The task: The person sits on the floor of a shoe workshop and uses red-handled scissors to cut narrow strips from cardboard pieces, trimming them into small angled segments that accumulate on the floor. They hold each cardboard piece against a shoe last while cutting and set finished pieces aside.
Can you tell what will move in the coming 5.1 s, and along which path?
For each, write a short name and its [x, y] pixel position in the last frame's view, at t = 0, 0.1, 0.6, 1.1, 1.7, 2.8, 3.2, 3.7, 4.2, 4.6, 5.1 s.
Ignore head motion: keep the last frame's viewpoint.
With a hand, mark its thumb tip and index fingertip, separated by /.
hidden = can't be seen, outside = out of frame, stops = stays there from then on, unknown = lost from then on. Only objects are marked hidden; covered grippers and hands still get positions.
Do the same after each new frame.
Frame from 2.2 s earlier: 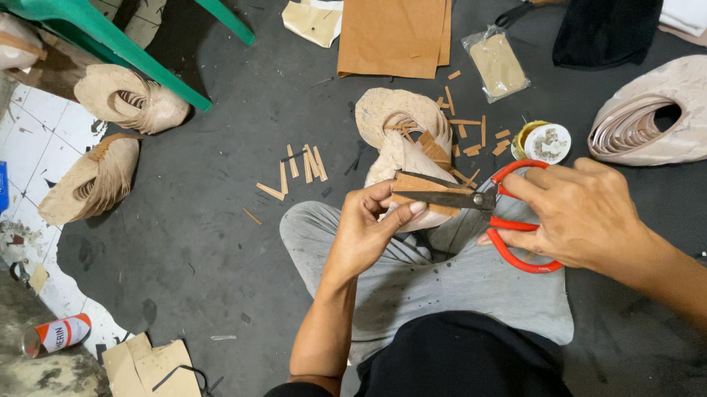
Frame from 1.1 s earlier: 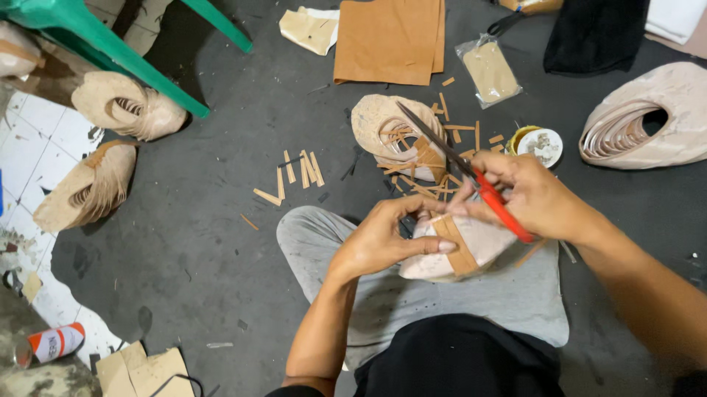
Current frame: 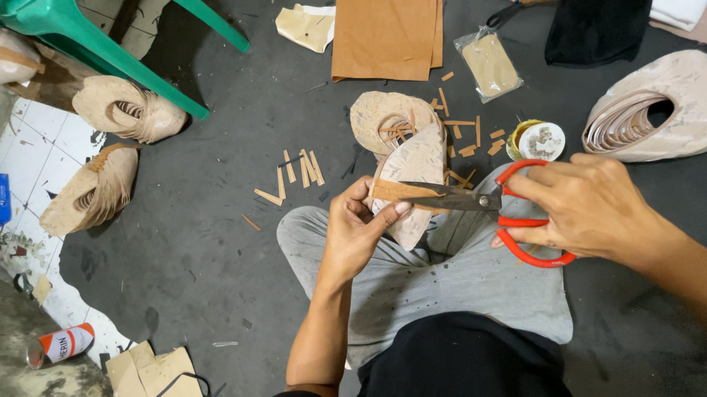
red-handled scissors: [497, 206] [497, 205] [498, 204] [493, 215] [483, 209] [581, 157] [603, 101] [605, 100] [554, 105] [492, 183] [461, 207]
beige shoe upper with tan strip: [411, 185] [411, 185] [414, 192] [411, 189] [420, 193] [506, 139] [673, 65] [662, 103] stops
beige shoe upper with tan strip: [391, 119] [391, 119] [391, 119] [391, 119] [391, 119] [391, 119] [403, 108] [371, 106] [370, 138] [373, 162] [370, 191]
beige shoe upper with tan strip: hidden hidden hidden hidden hidden hidden hidden hidden [387, 93] [364, 116] [364, 116]
left hand: [403, 206]/[401, 190] [404, 204]/[400, 188] [392, 205]/[393, 186] [396, 205]/[395, 189] [415, 214]/[416, 203] [389, 150]/[391, 142] [428, 117]/[424, 122] [378, 90]/[379, 94] [346, 135]/[348, 130] [371, 172]/[365, 150] [370, 198]/[350, 172]
right hand: [507, 243]/[522, 188] [507, 245]/[522, 191] [509, 237]/[518, 183] [503, 253]/[520, 203] [482, 248]/[500, 193] [544, 157]/[569, 143] [603, 112]/[617, 86] [590, 112]/[618, 100] [545, 127]/[575, 103] [475, 200]/[501, 188] [447, 239]/[477, 194]

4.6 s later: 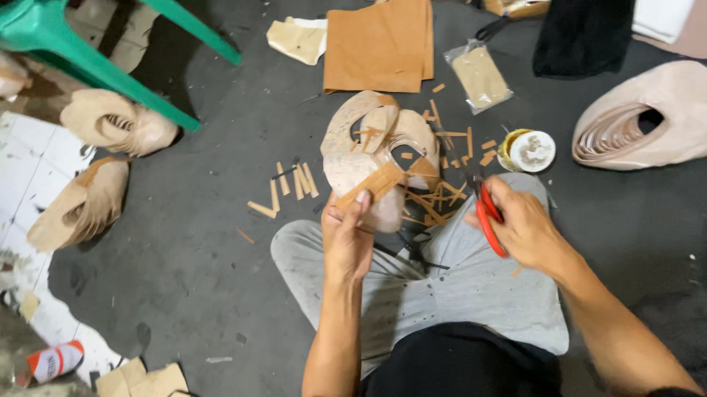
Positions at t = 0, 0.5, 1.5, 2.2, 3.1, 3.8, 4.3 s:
red-handled scissors: [484, 204] [453, 232] [492, 230] [482, 236] [470, 228] [466, 187] [488, 227]
beige shoe upper with tan strip: [365, 187] [362, 217] [369, 215] [372, 222] [388, 217] [437, 256] [392, 230]
left hand: [362, 196]/[356, 173] [361, 225]/[341, 197] [368, 236]/[364, 206] [382, 238]/[380, 214] [400, 242]/[402, 223] [436, 265]/[431, 258] [382, 223]/[377, 207]
right hand: [467, 221]/[492, 208] [439, 263]/[469, 219] [491, 271]/[512, 213] [493, 272]/[511, 225] [483, 264]/[500, 220] [464, 216]/[466, 197] [479, 265]/[510, 215]

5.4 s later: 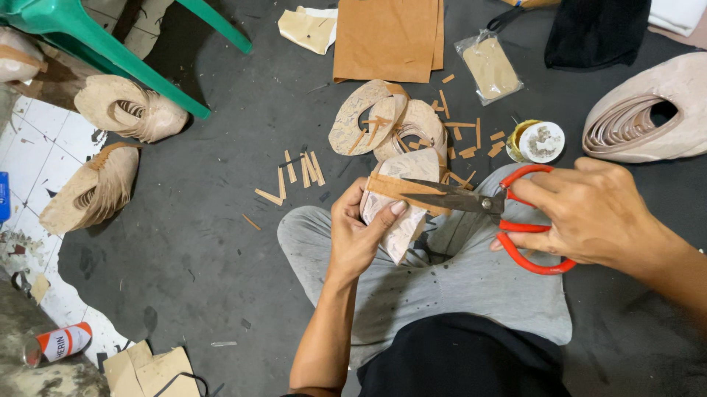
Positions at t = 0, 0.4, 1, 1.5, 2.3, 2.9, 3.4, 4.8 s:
red-handled scissors: [498, 208] [498, 208] [491, 208] [520, 189] [604, 103] [624, 102] [486, 214] [507, 229]
beige shoe upper with tan strip: [400, 203] [407, 194] [417, 189] [435, 209] [685, 64] [659, 107] stops
beige shoe upper with tan strip: [368, 116] [368, 116] [368, 116] [368, 116] [386, 90] [368, 58] [426, 265] [389, 212]
left hand: [402, 205]/[395, 191] [390, 199]/[393, 191] [406, 206]/[411, 196] [430, 219]/[429, 206] [422, 76]/[401, 60] [369, 75]/[368, 69] [397, 237]/[424, 229] [390, 220]/[388, 198]
right hand: [505, 247]/[524, 194] [505, 250]/[525, 198] [498, 246]/[520, 197] [489, 227]/[506, 194] [595, 102]/[620, 87] [600, 120]/[636, 113] [455, 256]/[471, 234] [485, 261]/[517, 236]

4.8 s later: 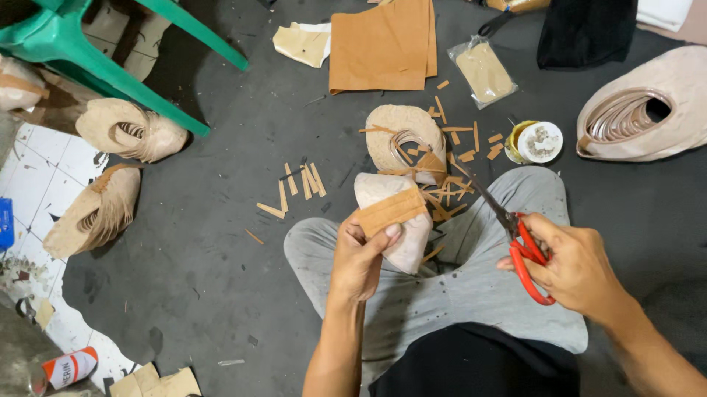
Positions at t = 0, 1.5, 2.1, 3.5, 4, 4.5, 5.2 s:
red-handled scissors: [513, 229] [494, 211] [491, 215] [521, 175] [512, 202] [505, 208] [507, 210]
beige shoe upper with tan strip: [393, 218] [423, 183] [419, 192] [404, 197] [410, 184] [421, 191] [421, 196]
left hand: [395, 227]/[391, 205] [436, 211]/[438, 195] [437, 221]/[438, 204] [400, 197]/[397, 180] [405, 207]/[405, 190] [417, 214]/[418, 195] [414, 217]/[417, 200]
right hand: [493, 264]/[523, 236] [494, 252]/[514, 197] [488, 254]/[510, 204] [501, 204]/[513, 186] [507, 239]/[534, 195] [518, 244]/[530, 191] [519, 244]/[537, 191]

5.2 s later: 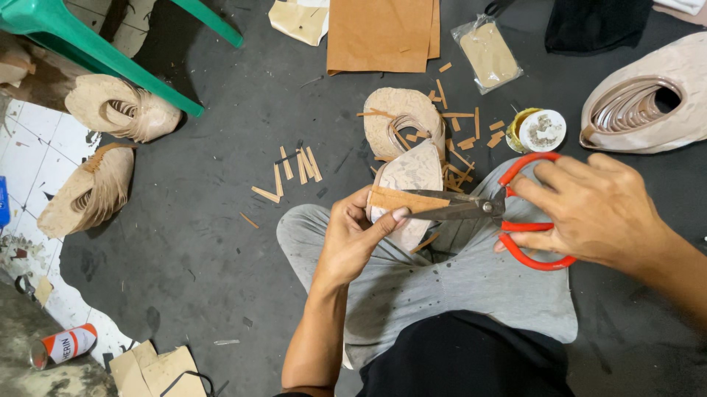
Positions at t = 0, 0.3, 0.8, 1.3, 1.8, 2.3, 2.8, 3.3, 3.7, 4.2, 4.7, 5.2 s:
red-handled scissors: [499, 208] [500, 211] [500, 216] [489, 217] [506, 195] [483, 227] [627, 85] [575, 137] [551, 144] [460, 164] [380, 160] [410, 189]
beige shoe upper with tan strip: [409, 194] [408, 196] [408, 191] [423, 197] [418, 190] [441, 256] [689, 61] [651, 99] stops
beige shoe upper with tan strip: [402, 119] [402, 119] [402, 119] [402, 119] [402, 119] [402, 119] [402, 119] [407, 115] [390, 102] [382, 143] [311, 142] [272, 202]
left hand: [403, 214]/[407, 196] [402, 217]/[405, 195] [401, 215]/[404, 191] [416, 221]/[421, 204] [411, 215]/[415, 195] [453, 276]/[447, 263] [389, 150]/[391, 141] [430, 124]/[425, 133] [386, 101]/[384, 107] [369, 133]/[370, 137] [282, 148]/[287, 146] [261, 207]/[266, 187]
right hand: [511, 244]/[532, 189] [511, 251]/[531, 195] [509, 254]/[532, 205] [499, 257]/[521, 207] [504, 228]/[524, 205] [471, 268]/[473, 230] [621, 110]/[649, 84] [549, 138]/[566, 138] [531, 146]/[540, 148] [449, 162]/[460, 149] [372, 172]/[385, 150] [400, 216]/[408, 213]

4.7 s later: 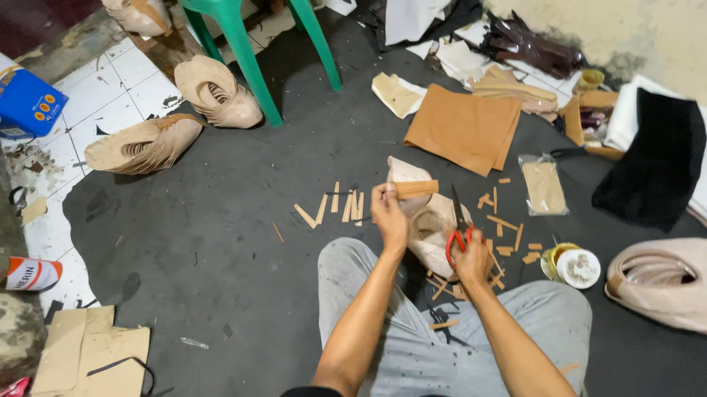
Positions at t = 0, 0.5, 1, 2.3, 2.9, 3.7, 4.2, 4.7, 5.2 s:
red-handled scissors: [461, 229] [484, 264] [524, 284] [556, 306] [548, 299] [584, 267] [570, 273] [581, 303] [568, 305]
beige shoe upper with tan strip: [413, 190] [392, 223] [445, 234] [488, 260] [479, 255] [504, 266] [504, 318] [483, 260] [501, 262]
left hand: [390, 184]/[392, 184] [388, 222]/[393, 209] [450, 242]/[443, 223] [485, 275]/[485, 249] [487, 277]/[490, 260] [507, 282]/[499, 259] [509, 310]/[506, 304] [478, 260]/[478, 241] [491, 277]/[490, 256]
right hand: [449, 236]/[469, 223] [467, 284]/[473, 285] [505, 312]/[538, 279] [563, 344]/[584, 295] [554, 340]/[577, 296] [542, 293]/[555, 283] [548, 297]/[560, 284] [569, 335]/[598, 301] [574, 343]/[600, 295]

